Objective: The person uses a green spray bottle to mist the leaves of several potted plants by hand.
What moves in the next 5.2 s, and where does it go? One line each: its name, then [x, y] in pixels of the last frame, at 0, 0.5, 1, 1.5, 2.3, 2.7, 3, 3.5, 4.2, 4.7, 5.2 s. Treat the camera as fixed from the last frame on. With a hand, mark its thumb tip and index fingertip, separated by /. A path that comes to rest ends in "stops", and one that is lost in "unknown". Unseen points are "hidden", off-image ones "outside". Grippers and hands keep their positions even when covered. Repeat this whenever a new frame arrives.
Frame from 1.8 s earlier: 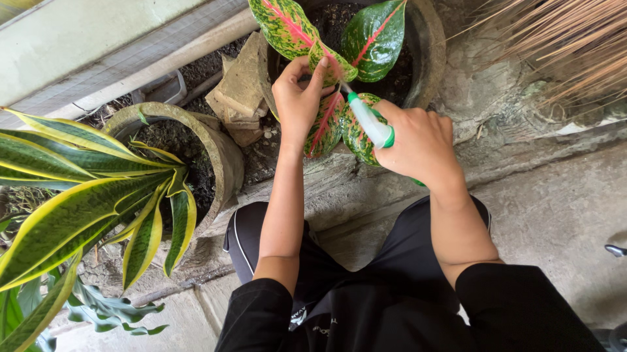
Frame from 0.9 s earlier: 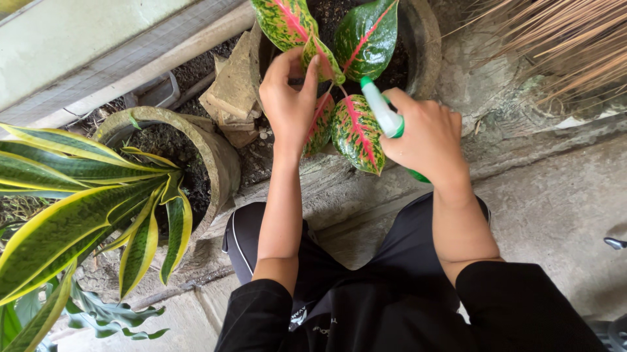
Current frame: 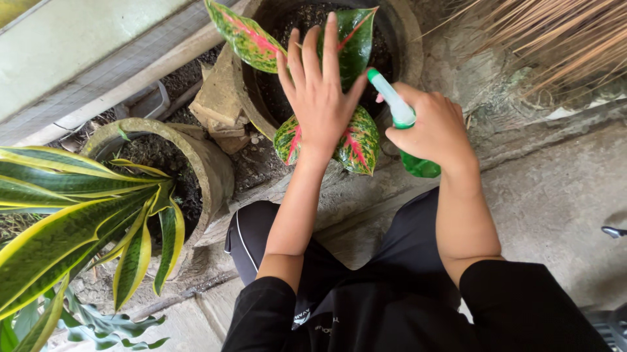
green spray bottle: [402, 114] [386, 118] [383, 121] [421, 101] [425, 105] [426, 98] [425, 106] [381, 138] [353, 156] [356, 146] [357, 145]
left hand: [367, 70]/[327, 17] [303, 60]/[296, 53] [304, 61]/[298, 54] [343, 84]/[330, 65] [346, 93]/[340, 83] [361, 140]/[361, 110] [321, 127]/[295, 116] [296, 117]/[294, 89] [297, 122]/[291, 78] [297, 105]/[287, 76] [291, 84]/[288, 89]
right hand: [393, 130]/[385, 100] [366, 141]/[358, 116] [370, 138]/[359, 117] [402, 116]/[391, 76] [435, 120]/[422, 95] [436, 116]/[427, 93] [418, 116]/[405, 95] [377, 140]/[357, 119] [351, 155]/[333, 132] [362, 147]/[346, 125] [357, 141]/[345, 123]

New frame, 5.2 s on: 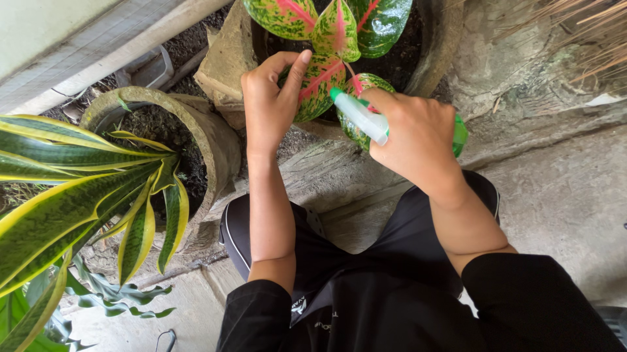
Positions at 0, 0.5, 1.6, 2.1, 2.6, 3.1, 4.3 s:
green spray bottle: [375, 128] [370, 140] [370, 123] [375, 116] [382, 123] [376, 126] [382, 121]
left hand: [307, 56]/[303, 62] [309, 99]/[297, 39] [291, 55]/[289, 37] [298, 60]/[248, 30] [311, 69]/[297, 32] [319, 78]/[309, 30] [314, 74]/[301, 26]
right hand: [375, 124]/[363, 103] [369, 137]/[355, 115] [369, 122]/[359, 97] [375, 117]/[366, 90] [357, 121]/[357, 96] [359, 126]/[353, 105] [364, 120]/[362, 105]

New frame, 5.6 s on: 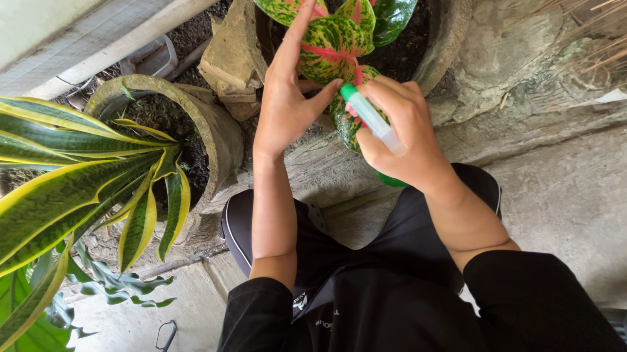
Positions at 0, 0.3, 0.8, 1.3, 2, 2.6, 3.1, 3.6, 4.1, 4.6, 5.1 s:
green spray bottle: [380, 127] [384, 125] [387, 121] [393, 117] [396, 108] [389, 111] [393, 111] [459, 99] [466, 96] [380, 126] [367, 128]
left hand: [339, 85]/[309, 8] [341, 86]/[323, 14] [342, 90]/[331, 17] [342, 90]/[330, 25] [337, 87]/[324, 25] [331, 84]/[313, 19] [315, 71]/[273, 10] [321, 99]/[343, 64] [354, 124]/[402, 81] [299, 53]/[312, 55] [287, 40]/[325, 44]
right hand: [365, 131]/[359, 108] [366, 127]/[361, 105] [368, 121]/[362, 105] [375, 114]/[368, 96] [379, 107]/[372, 90] [371, 108]/[369, 95] [376, 107]/[371, 96] [437, 95]/[422, 78] [447, 86]/[437, 62] [372, 118]/[359, 104] [362, 124]/[351, 102]

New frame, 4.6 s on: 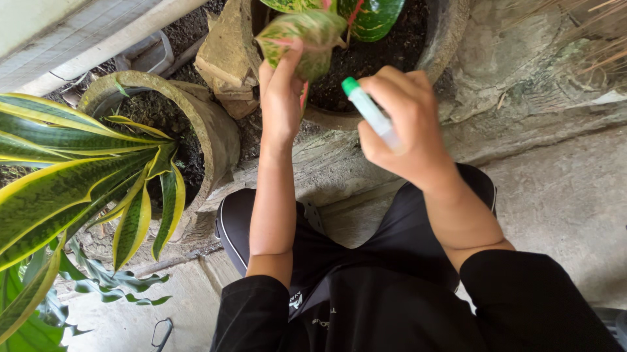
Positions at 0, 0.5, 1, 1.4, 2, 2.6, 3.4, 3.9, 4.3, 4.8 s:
green spray bottle: [379, 123] [366, 124] [362, 123] [369, 114] [370, 107] [374, 110] [377, 111] [381, 108] [386, 103] [386, 101]
left hand: [299, 49]/[312, 51] [287, 35]/[325, 40] [275, 35]/[322, 32] [286, 39]/[315, 17] [255, 37]/[281, 52] [279, 41]/[303, 52] [297, 48]/[320, 70] [290, 41]/[320, 62] [278, 41]/[310, 52] [267, 41]/[302, 47]
right hand: [371, 114]/[359, 100] [361, 120]/[350, 98] [353, 124]/[343, 101] [358, 114]/[348, 101] [360, 106]/[350, 98] [362, 110]/[353, 95] [367, 109]/[354, 92] [368, 107]/[358, 85] [372, 100]/[361, 83] [369, 95]/[360, 90]

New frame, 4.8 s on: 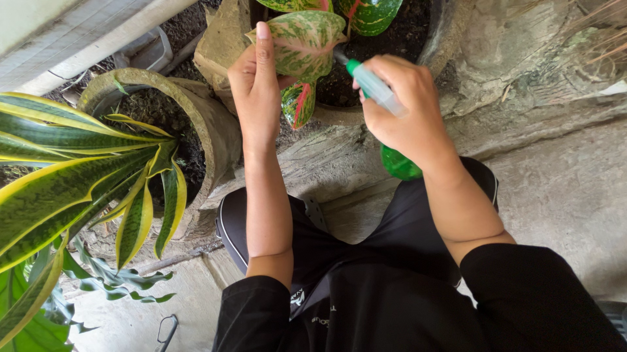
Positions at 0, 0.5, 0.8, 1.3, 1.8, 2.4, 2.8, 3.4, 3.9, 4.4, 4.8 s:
green spray bottle: [383, 95] [399, 93] [397, 94] [419, 81] [440, 88] [405, 151] [371, 116] [365, 107] [367, 101] [374, 94] [377, 89]
left hand: [260, 36]/[296, 42] [253, 36]/[289, 42] [246, 34]/[283, 41] [269, 37]/[297, 63] [391, 157]/[388, 82] [328, 44]/[298, 4] [321, 36]/[303, 27] [332, 51]/outside [327, 52]/outside stops
right hand: [366, 89]/[356, 85] [389, 97]/[385, 87] [386, 92]/[378, 83] [414, 79]/[404, 69] [434, 84]/[424, 70] [397, 141]/[390, 126] [361, 112]/[359, 93] [362, 103]/[353, 80] [364, 102]/[355, 75] [367, 93]/[360, 78] [370, 87]/[364, 73]

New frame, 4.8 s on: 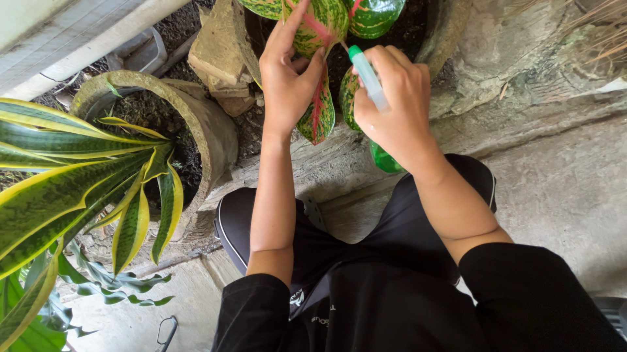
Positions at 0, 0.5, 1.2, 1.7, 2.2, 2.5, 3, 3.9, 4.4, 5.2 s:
green spray bottle: [373, 88] [372, 88] [370, 95] [360, 104] [364, 100] [365, 100] [369, 96] [383, 99] [361, 117] [369, 111]
left hand: [320, 53]/outside [323, 53]/[302, 2] [318, 43]/[300, 3] [325, 54]/outside [328, 51]/[307, 4] [330, 54]/[311, 4] [331, 49]/[309, 2] [261, 26]/[247, 35] [294, 24]/[264, 2] [324, 49]/outside
right hand: [366, 86]/[360, 72] [364, 88]/[358, 71] [363, 93]/[354, 73] [356, 100]/[347, 81] [359, 99]/[354, 75] [360, 97]/[354, 73] [362, 93]/[354, 71] [370, 98]/[368, 78] [355, 115]/[348, 92] [362, 106]/[353, 82]

